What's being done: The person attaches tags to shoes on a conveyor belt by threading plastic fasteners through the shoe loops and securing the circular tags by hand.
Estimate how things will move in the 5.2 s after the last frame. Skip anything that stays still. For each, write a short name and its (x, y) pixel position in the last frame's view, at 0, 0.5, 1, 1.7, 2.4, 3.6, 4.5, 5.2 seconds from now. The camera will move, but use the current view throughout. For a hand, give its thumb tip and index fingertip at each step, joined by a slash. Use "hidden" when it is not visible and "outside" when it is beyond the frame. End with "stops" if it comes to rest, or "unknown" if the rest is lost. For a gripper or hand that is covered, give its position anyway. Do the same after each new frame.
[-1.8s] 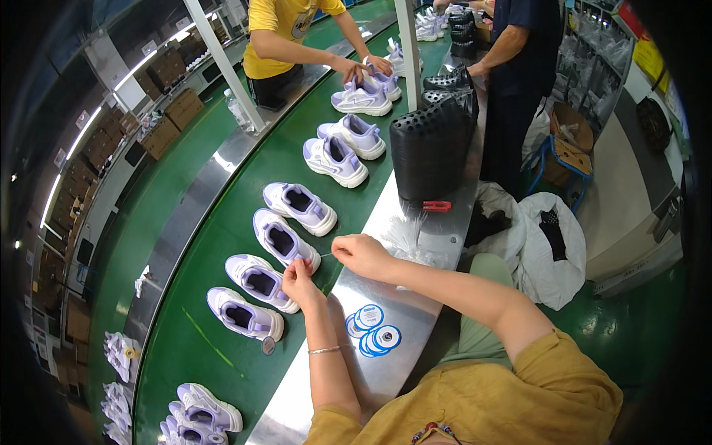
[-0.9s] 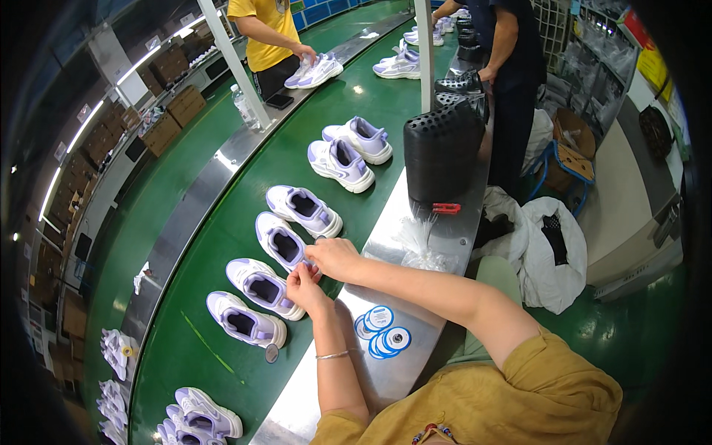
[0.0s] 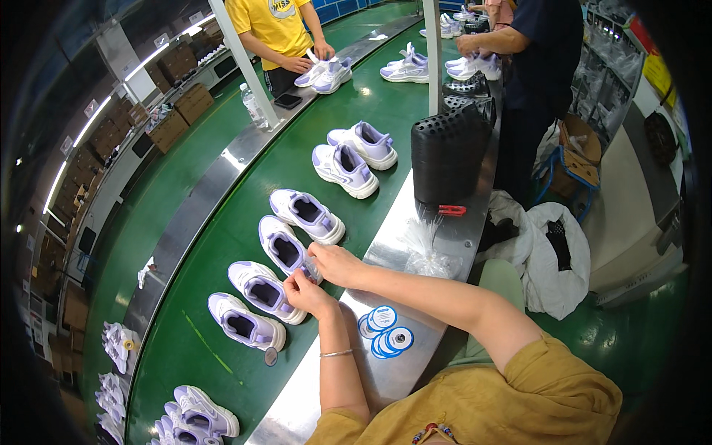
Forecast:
white and lilac sneaker: (287, 248) (276, 271) (276, 271) (276, 271) (276, 271) (285, 284) (268, 267) (268, 267)
bundle of clear plastic fasteners: (428, 250) (428, 250) (428, 250) (428, 250) (428, 250) (427, 275) (424, 260) (419, 246)
thin clear plastic fastener: hidden hidden hidden hidden hidden hidden (383, 230) (416, 179)
left hand: (295, 271)/(302, 275) (260, 318)/(267, 321) (285, 277)/(287, 276) (252, 341)/(245, 334) (262, 337)/(253, 325) (310, 301)/(290, 296) (432, 281)/(432, 265) (369, 240)/(366, 234)
right hand: (314, 259)/(313, 254) (303, 298)/(305, 298) (305, 271)/(300, 267) (258, 341)/(252, 332) (266, 337)/(258, 330) (424, 256)/(423, 254) (388, 238)/(389, 238) (425, 180)/(419, 181)

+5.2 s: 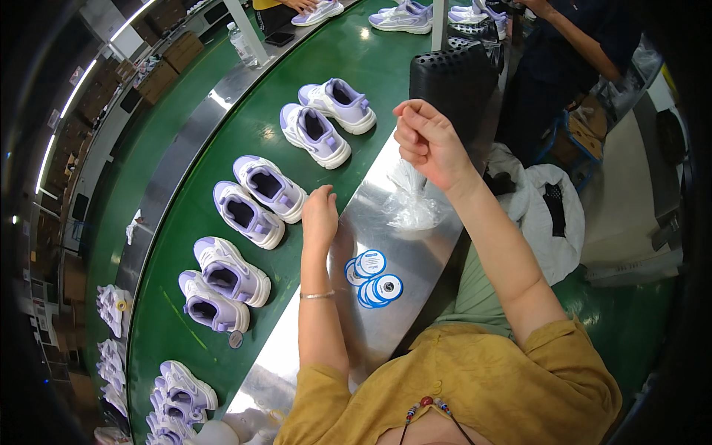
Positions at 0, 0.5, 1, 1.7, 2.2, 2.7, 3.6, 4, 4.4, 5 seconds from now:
bundle of clear plastic fasteners: (413, 201) (413, 201) (413, 201) (413, 201) (413, 201) (413, 201) (558, 106) (541, 97) (363, 260) (363, 260)
thin clear plastic fastener: (394, 113) (451, 99) (530, 70) (577, 65) (574, 60) (575, 59) (580, 39) (564, 30) hidden hidden
left hand: (332, 196)/(330, 188) (354, 153)/(347, 150) (399, 134)/(393, 134) (454, 117)/(449, 104) (562, 138)/(558, 123) (573, 151)/(570, 148) (558, 106)/(553, 107) (535, 100)/(532, 97) (428, 108)/(425, 107) (372, 306)/(367, 301)
right hand: (409, 116)/(400, 117) (463, 96)/(456, 102) (537, 69)/(532, 73) (582, 66)/(576, 69) (579, 61)/(575, 64) (579, 59)/(574, 61) (585, 42)/(580, 42) (570, 35)/(564, 34) (479, 105)/(478, 108) (394, 310)/(395, 297)

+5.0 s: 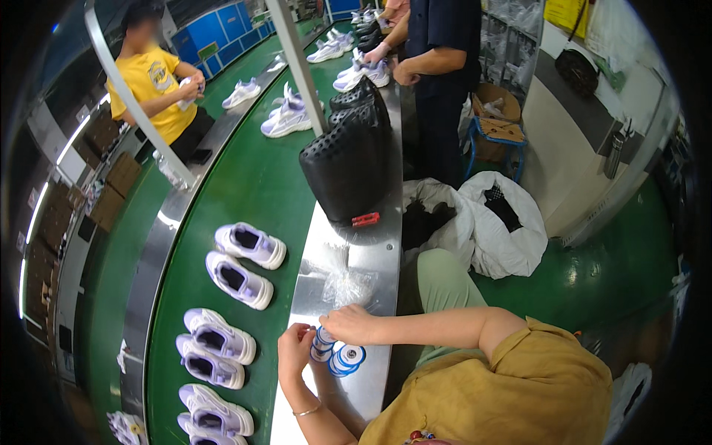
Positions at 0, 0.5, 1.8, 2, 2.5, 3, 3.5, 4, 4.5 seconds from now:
white and lilac sneaker: (239, 280) (239, 280) (239, 280) (239, 280) (239, 280) (239, 280) (239, 280) (239, 280) (140, 357)
round blue and white tag: hidden outside outside outside (189, 441) (161, 423) (156, 409) (148, 382) hidden
thin clear plastic fastener: hidden hidden hidden hidden hidden (160, 421) (153, 405) hidden hidden
left hand: (312, 332)/(308, 328) outside outside outside (190, 440)/(189, 436) (159, 422)/(161, 420) (151, 404)/(153, 404) (149, 382)/(150, 380) (149, 369)/(150, 366)
right hand: (334, 334)/(333, 322) outside outside outside (191, 442)/(193, 444) (162, 423)/(161, 424) (155, 407)/(155, 406) (150, 384)/(150, 383) (150, 366)/(151, 366)

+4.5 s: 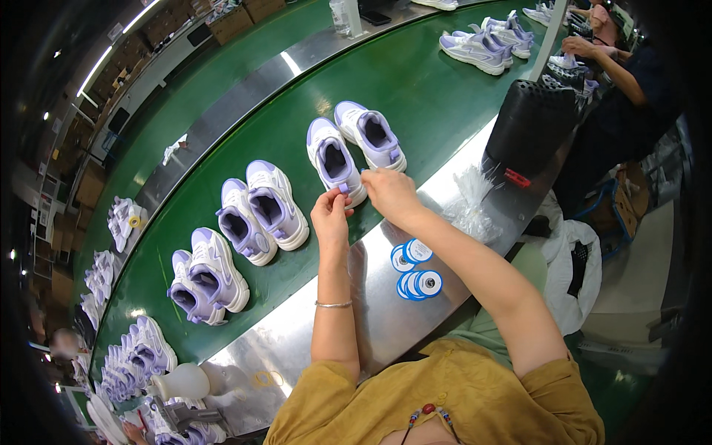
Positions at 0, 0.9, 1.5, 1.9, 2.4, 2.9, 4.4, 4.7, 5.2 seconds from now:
white and lilac sneaker: (335, 162) (609, 169) (641, 241) (640, 220) (631, 204) (629, 195) (405, 179) stops
bundle of clear plastic fasteners: (473, 208) (473, 208) (473, 208) (473, 208) (473, 208) (473, 208) (656, 211) (654, 205) (653, 201)
left hand: (342, 193)/(342, 189) (608, 198)/(604, 200) (632, 270)/(630, 261) (638, 250)/(634, 236) (631, 243)/(625, 223) (627, 237)/(622, 213) (663, 219)/(663, 206) (662, 222)/(660, 212) (654, 205)/(653, 196)
right hand: (371, 183)/(370, 184) (615, 198)/(611, 198) (643, 257)/(644, 247) (639, 241)/(638, 227) (630, 233)/(627, 224) (631, 232)/(629, 216) (663, 186)/(662, 186) (670, 180)/(669, 181) (670, 177)/(669, 178)

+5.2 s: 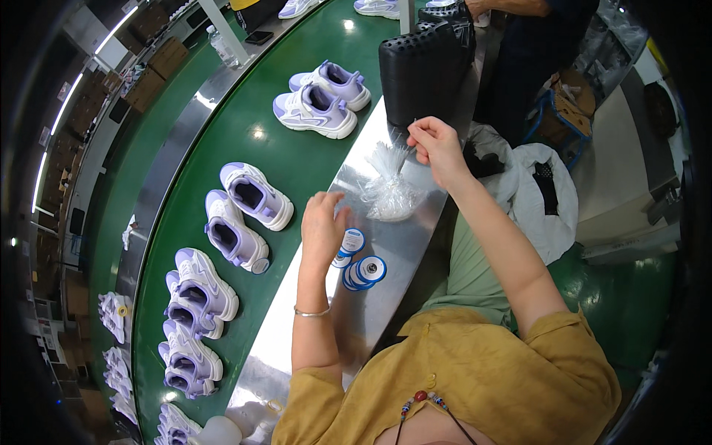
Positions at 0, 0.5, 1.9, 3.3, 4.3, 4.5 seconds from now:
white and lilac sneaker: (315, 113) (315, 113) (315, 113) (315, 113) (368, 27) (351, 37)
round blue and white tag: (352, 240) (354, 229) (315, 118) (432, 44) (443, 31) hidden
thin clear plastic fastener: (411, 131) (389, 162) (323, 112) (419, 45) (429, 30) hidden
left hand: (346, 210)/(341, 197) (353, 226)/(345, 216) (311, 123)/(312, 120) (407, 45)/(407, 51) (372, 42)/(361, 37) (356, 52)/(347, 59)
right hand: (412, 127)/(411, 131) (392, 151)/(393, 155) (329, 112)/(331, 111) (430, 49)/(428, 52) (441, 34)/(439, 35) (398, 37)/(397, 39)

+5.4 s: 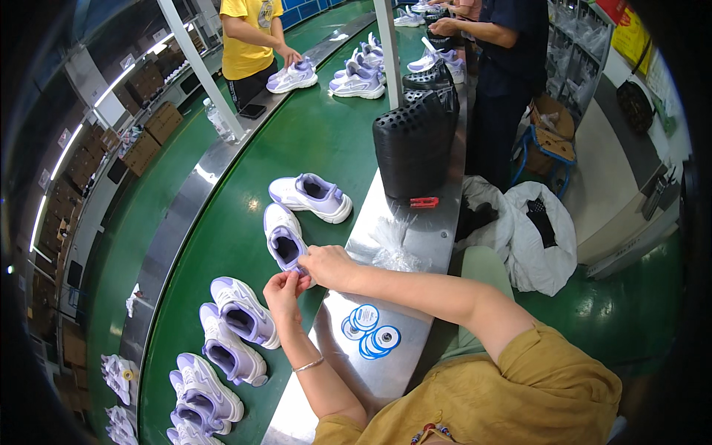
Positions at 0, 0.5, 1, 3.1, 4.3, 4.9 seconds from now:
white and lilac sneaker: (287, 241) (279, 238) (265, 245) (276, 208) (304, 220) (304, 220)
bundle of clear plastic fasteners: (395, 248) (395, 248) (395, 248) (395, 248) (395, 240) (398, 221)
left hand: (292, 270)/(295, 272) (283, 270)/(283, 273) (252, 262)/(254, 266) (286, 229)/(278, 223) (369, 235)/(368, 226) (368, 235)/(366, 235)
right hand: (309, 270)/(310, 266) (296, 269)/(301, 265) (295, 254)/(295, 254) (289, 226)/(287, 222) (396, 216)/(394, 215) (382, 229)/(377, 223)

